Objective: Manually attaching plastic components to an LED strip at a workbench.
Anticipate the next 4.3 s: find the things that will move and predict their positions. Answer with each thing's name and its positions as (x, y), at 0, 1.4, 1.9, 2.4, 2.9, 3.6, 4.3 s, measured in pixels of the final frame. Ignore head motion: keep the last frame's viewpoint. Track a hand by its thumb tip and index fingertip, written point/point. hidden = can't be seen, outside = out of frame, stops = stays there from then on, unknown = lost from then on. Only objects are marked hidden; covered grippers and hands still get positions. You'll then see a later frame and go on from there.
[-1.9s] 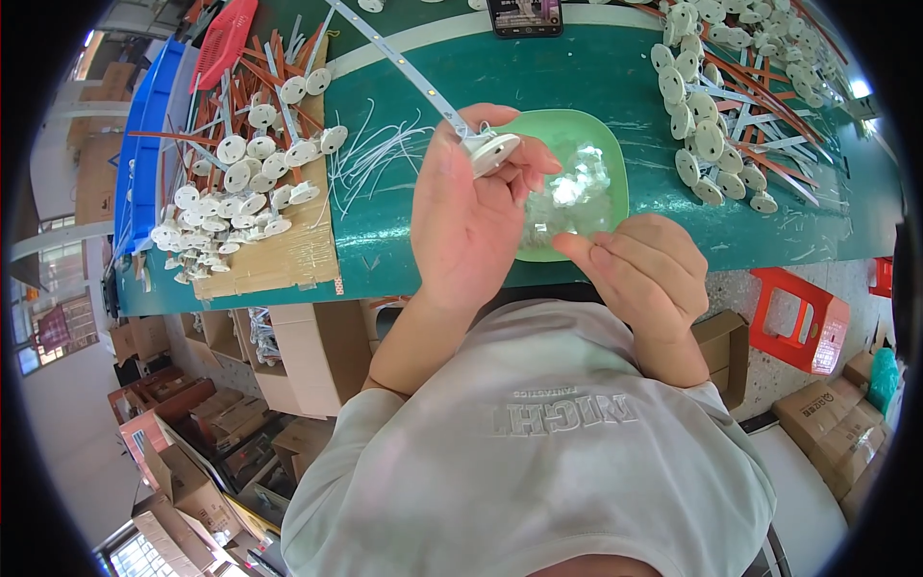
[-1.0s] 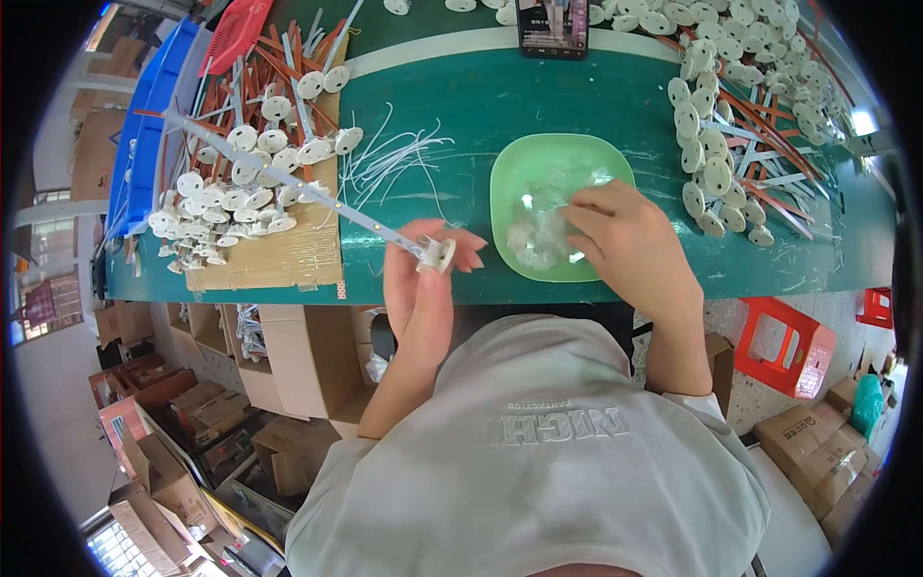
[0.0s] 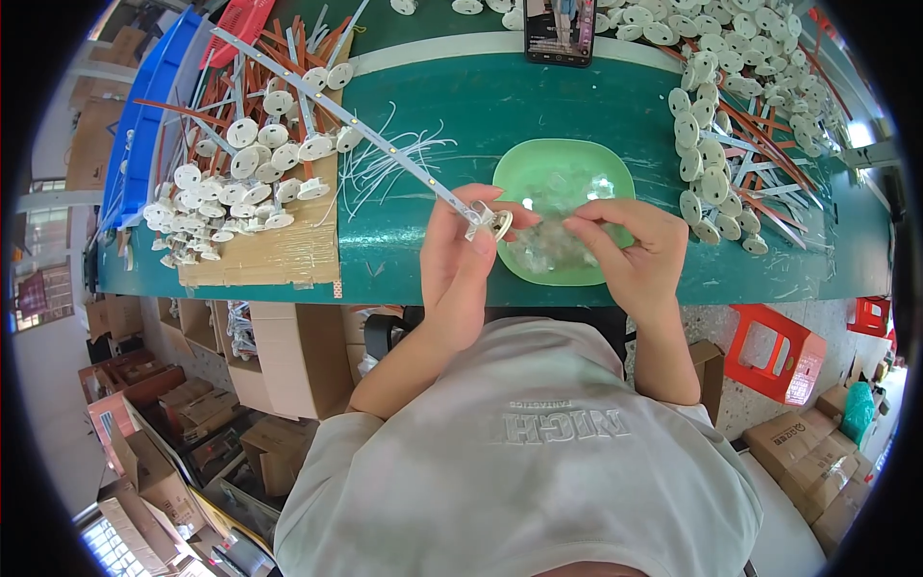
LED strip with round white base: (375, 138) (414, 121) (414, 117) (415, 126) (433, 128) (382, 164) (409, 214)
small clear plastic disc: (555, 221) (555, 224) (544, 243) (547, 269) (565, 277) (580, 267) hidden
left hand: (482, 228)/(493, 186) (449, 180)/(518, 145) (452, 195)/(523, 156) (375, 212)/(477, 154) (377, 226)/(506, 178) (418, 245)/(491, 140) (526, 287)/(549, 205)
right hand: (576, 226)/(578, 212) (565, 237)/(567, 226) (544, 251)/(552, 238) (539, 266)/(553, 254) (554, 267)/(571, 263) (590, 270)/(595, 265) (557, 266)/(557, 263)

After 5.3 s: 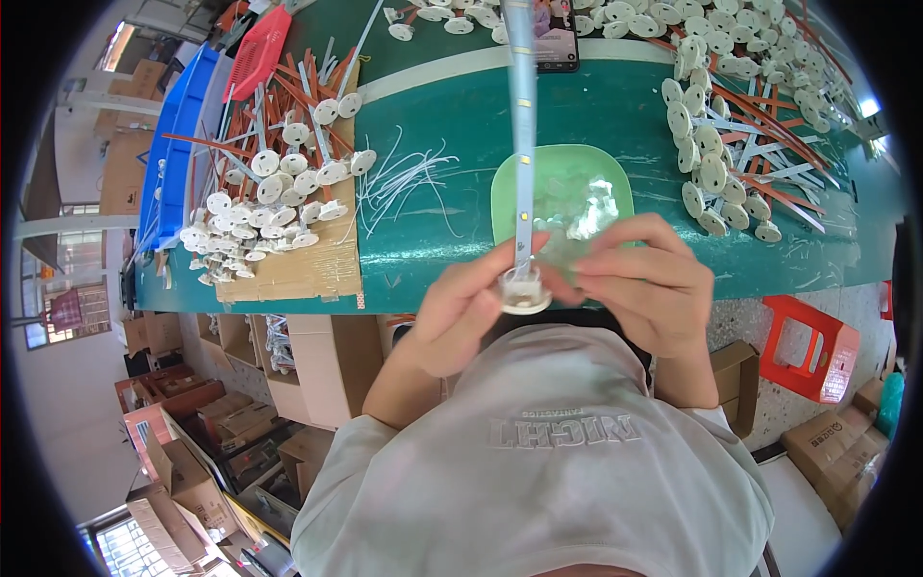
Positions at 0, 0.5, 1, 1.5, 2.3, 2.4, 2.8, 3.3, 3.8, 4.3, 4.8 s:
LED strip with round white base: (524, 166) (252, 106) (264, 126) hidden hidden hidden hidden hidden hidden hidden hidden
LED strip with round white base: hidden hidden hidden hidden (686, 277) (686, 255) (468, 155) (439, 170) (445, 158) (374, 179) (366, 178)
left hand: (491, 296)/(538, 221) (297, 169)/(269, 160) (309, 151)/(286, 148) (390, 238)/(374, 224) (592, 265)/(641, 272) (604, 331)/(653, 343) (526, 320)/(559, 286) (506, 323)/(528, 281) (506, 325)/(522, 274) (487, 284)/(491, 236) (496, 276)/(496, 209)
right hand: (579, 293)/(577, 278) (745, 246)/(749, 243) (830, 302)/(830, 310) (800, 152)/(804, 136) (693, 230)/(683, 231) (661, 243)/(654, 242) (557, 318)/(546, 320) (539, 320)/(532, 314) (555, 315)/(542, 309) (581, 250)/(572, 233) (566, 232)/(563, 228)

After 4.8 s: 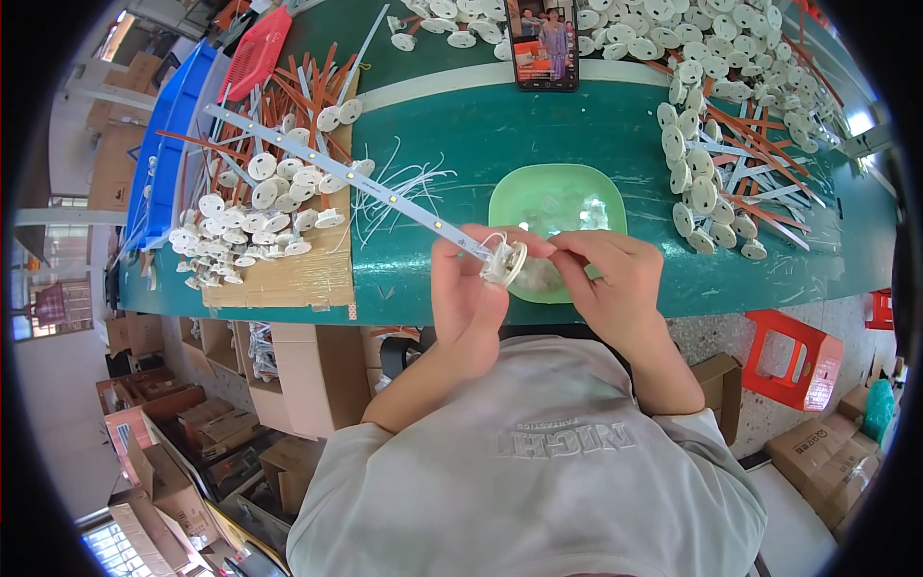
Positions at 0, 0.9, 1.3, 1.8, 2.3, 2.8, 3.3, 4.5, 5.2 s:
LED strip with round white base: (372, 189) (369, 180) (376, 172) (367, 202) (376, 193) (410, 260) (407, 287) (243, 127) hidden
small clear plastic disc: (549, 245) (543, 243) (542, 253) (527, 275) (534, 287) (544, 268) (533, 278) hidden hidden
left hand: (499, 292)/(498, 226) (504, 272)/(499, 218) (517, 271)/(512, 207) (435, 289)/(468, 210) (400, 289)/(458, 216) (497, 287)/(485, 191) (523, 303)/(512, 212) (311, 175)/(292, 193) (404, 251)/(390, 240)
right hand: (562, 249)/(559, 245) (557, 252)/(554, 241) (551, 255)/(553, 242) (531, 284)/(536, 272) (533, 289)/(539, 280) (559, 265)/(562, 259) (555, 282)/(552, 275) (668, 232)/(675, 225) (739, 127)/(736, 113)

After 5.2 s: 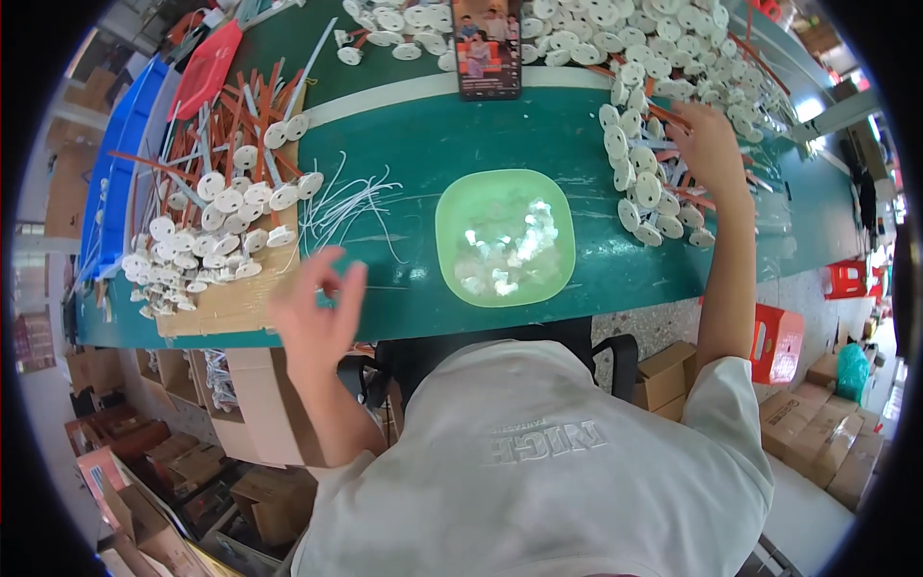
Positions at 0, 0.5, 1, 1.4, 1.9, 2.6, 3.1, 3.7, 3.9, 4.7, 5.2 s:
LED strip with round white base: hidden (671, 134) (560, 239) (538, 187) (393, 207) (332, 221) (339, 221) (337, 228) (334, 233) (324, 237) (339, 252)
small clear plastic disc: hidden hidden hidden hidden hidden hidden hidden hidden hidden (507, 231) (530, 232)
left hand: (354, 267)/(339, 256) (439, 291)/(429, 264) (521, 316)/(517, 259) (503, 334)/(533, 278) (490, 350)/(505, 275) (465, 313)/(458, 237) (482, 313)/(477, 244) (484, 313)/(477, 245) (483, 315)/(477, 248) (489, 318)/(483, 254) (503, 348)/(509, 289)
right hand: (681, 123)/(679, 110) (681, 131)/(672, 109) (589, 269)/(604, 262) (534, 321)/(536, 319) (522, 312)/(510, 306) (520, 239)/(515, 219) (513, 265)/(506, 251) (507, 267)/(503, 258) (506, 266)/(503, 260) (517, 226)/(510, 218) (542, 226)/(523, 229)

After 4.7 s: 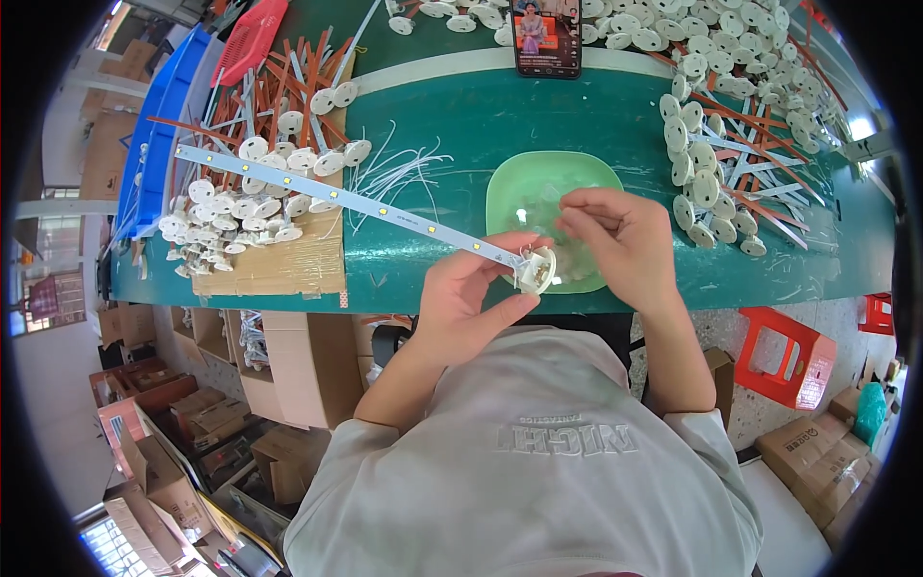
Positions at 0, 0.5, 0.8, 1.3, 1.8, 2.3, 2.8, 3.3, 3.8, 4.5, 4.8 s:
LED strip with round white base: (368, 206) (383, 223) (388, 218) (370, 230) (352, 245) (360, 266) (418, 275) (410, 283) (421, 297) (188, 105) (286, 94)
small clear plastic disc: (558, 215) (583, 219) (554, 257) (556, 270) (560, 285) (552, 288) (543, 290) hidden hidden hidden hidden
left hand: (532, 303)/(533, 236) (543, 336)/(556, 276) (560, 339)/(566, 289) (553, 331)/(558, 289) (551, 333)/(558, 296) (542, 326)/(550, 285) (525, 322)/(513, 233) (537, 339)/(528, 249) (541, 350)/(535, 266) (279, 156)/(249, 133) (263, 134)/(263, 103)
right hand: (569, 210)/(563, 201) (596, 214)/(576, 216) (560, 264)/(543, 258) (572, 273)/(565, 264) (574, 289)/(575, 281) (586, 275)/(584, 270) (557, 291)/(561, 287) (560, 301)/(561, 298) (562, 318)/(558, 305) (707, 250)/(712, 240) (719, 254)/(723, 246)

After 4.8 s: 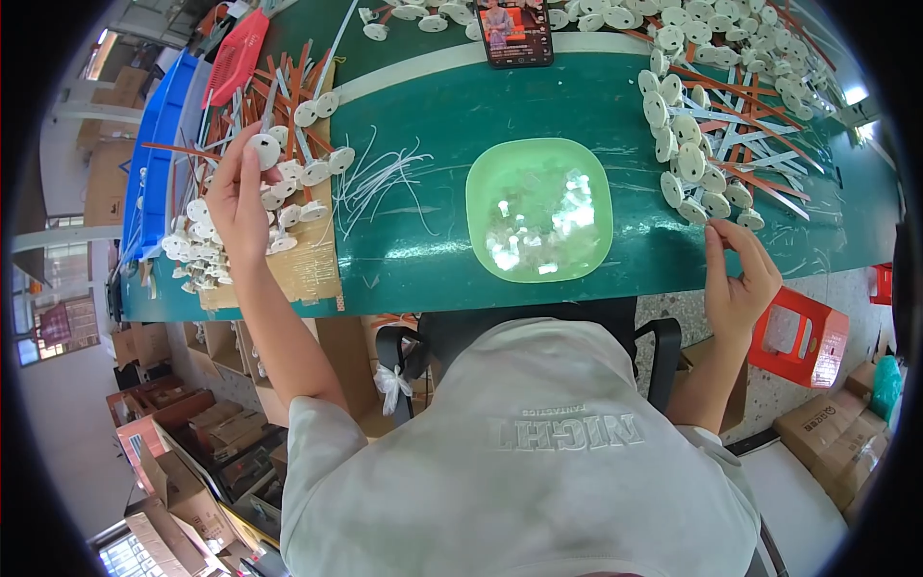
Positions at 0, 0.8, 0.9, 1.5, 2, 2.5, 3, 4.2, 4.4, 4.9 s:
LED strip with round white base: (268, 111) (385, 113) (452, 128) (514, 150) (543, 153) (275, 89) (281, 105) hidden hidden hidden
left hand: (249, 152)/(247, 122) (420, 213)/(426, 164) (464, 242)/(483, 190) (532, 294)/(557, 229) (540, 297)/(562, 247) (281, 157)/(287, 138) (294, 157)/(280, 132) (384, 248)/(376, 243) (393, 253)/(387, 249) (384, 251)/(380, 250)
right hand: (712, 230)/(716, 222) (668, 230)/(672, 222) (617, 252)/(624, 235) (575, 269)/(584, 250) (574, 282)/(587, 273) (713, 227)/(720, 214) (763, 239)/(781, 263) (729, 92)/(721, 83) (741, 84)/(734, 73) (749, 90)/(747, 82)

